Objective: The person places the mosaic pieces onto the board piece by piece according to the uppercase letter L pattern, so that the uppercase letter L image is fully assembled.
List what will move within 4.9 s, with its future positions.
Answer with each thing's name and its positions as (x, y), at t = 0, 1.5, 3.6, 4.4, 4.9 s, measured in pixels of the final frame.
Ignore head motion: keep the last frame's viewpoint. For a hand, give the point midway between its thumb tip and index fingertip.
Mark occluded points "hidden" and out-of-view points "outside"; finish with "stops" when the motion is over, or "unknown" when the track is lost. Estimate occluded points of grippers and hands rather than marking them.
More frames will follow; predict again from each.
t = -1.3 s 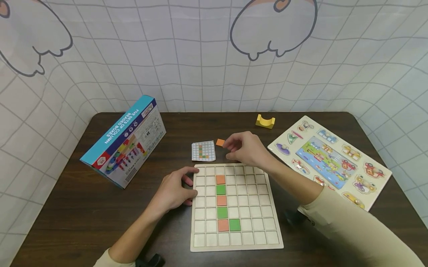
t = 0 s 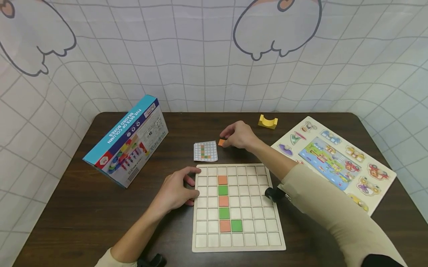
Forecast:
orange square mosaic tile: (221, 142) (222, 144) (238, 162) (241, 182) (244, 196)
right hand: (221, 142) (220, 144) (235, 163) (238, 183) (240, 196)

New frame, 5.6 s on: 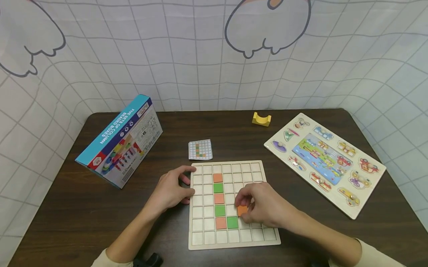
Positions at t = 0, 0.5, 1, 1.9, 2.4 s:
orange square mosaic tile: (243, 211) (244, 219) stops
right hand: (240, 210) (241, 217) stops

